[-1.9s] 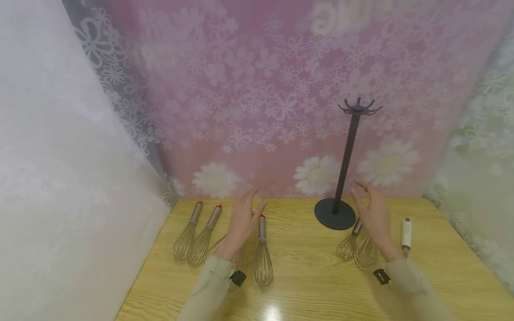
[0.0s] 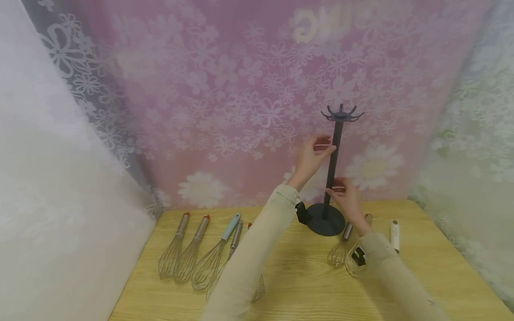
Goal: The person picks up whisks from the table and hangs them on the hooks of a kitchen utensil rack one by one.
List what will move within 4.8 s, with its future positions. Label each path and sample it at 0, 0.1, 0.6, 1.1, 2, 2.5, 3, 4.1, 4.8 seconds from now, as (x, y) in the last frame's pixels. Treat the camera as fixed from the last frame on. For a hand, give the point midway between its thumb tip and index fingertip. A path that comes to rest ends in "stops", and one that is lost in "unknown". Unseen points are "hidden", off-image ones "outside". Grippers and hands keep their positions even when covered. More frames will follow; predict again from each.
black utensil rack with hooks: (333, 169) (333, 169) (332, 169) (330, 170) (322, 174) (318, 176) (313, 180) (303, 186) (299, 189)
left hand: (338, 142) (339, 143) (341, 145) (339, 145) (329, 149) (325, 151) (321, 155) (311, 161) (306, 163)
right hand: (334, 184) (334, 184) (334, 185) (332, 184) (323, 190) (320, 192) (316, 196) (307, 201) (303, 205)

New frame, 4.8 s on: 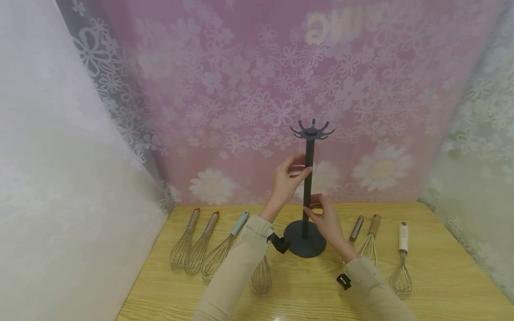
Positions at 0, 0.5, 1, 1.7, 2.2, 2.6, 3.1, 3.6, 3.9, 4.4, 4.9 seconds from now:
black utensil rack with hooks: (308, 187) (304, 190) (299, 193) (293, 196) stops
left hand: (315, 162) (310, 164) (304, 168) (298, 171) (297, 174) (297, 175) (296, 176) (295, 171) (282, 155) (284, 133) (302, 148)
right hand: (310, 203) (306, 205) (302, 208) (297, 212) (295, 215) stops

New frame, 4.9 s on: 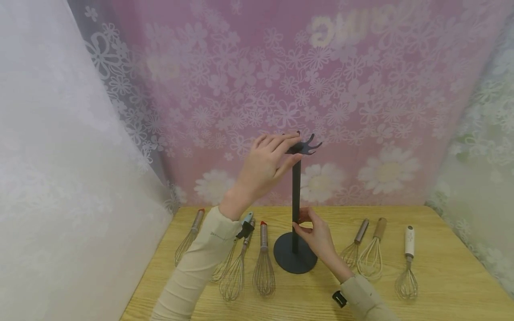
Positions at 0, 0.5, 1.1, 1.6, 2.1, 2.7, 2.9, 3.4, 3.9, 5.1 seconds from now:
right hand: (298, 218) (298, 218) (299, 218) (299, 217) (318, 203) (347, 192) (351, 194) (358, 203) (367, 220) (363, 228)

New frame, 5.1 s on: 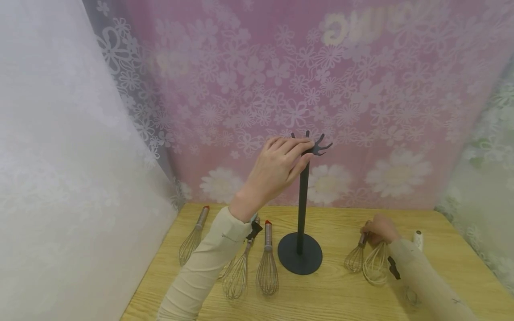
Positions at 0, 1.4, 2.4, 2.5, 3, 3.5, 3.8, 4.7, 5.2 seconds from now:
small steel whisk: (360, 247) (357, 240) (356, 231) (357, 231) (355, 232) (355, 230) (355, 227) (352, 222) (349, 217)
right hand: (371, 231) (365, 216) (366, 206) (366, 207) (364, 210) (362, 208) (362, 207) (359, 200) (356, 194)

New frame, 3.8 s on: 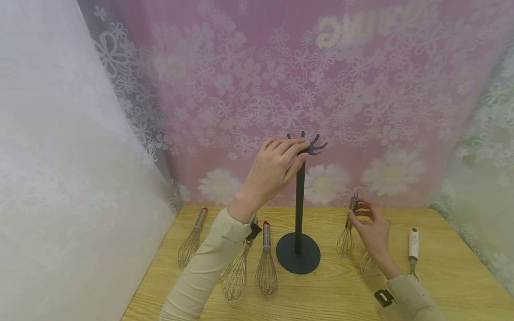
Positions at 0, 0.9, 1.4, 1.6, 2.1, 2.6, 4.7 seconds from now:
small steel whisk: (349, 224) (346, 219) (343, 213) (342, 211) (340, 206) (339, 201) (333, 181)
right hand: (358, 205) (355, 199) (352, 193) (351, 190) (349, 184) (348, 180) (335, 157)

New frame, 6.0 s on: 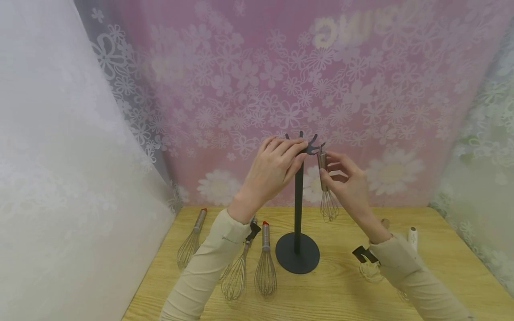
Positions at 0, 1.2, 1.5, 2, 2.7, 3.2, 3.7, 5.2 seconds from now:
small steel whisk: (325, 185) (312, 184) stops
right hand: (327, 161) (318, 163) (318, 163) (318, 163) (322, 165) (331, 165) (342, 165) (385, 173)

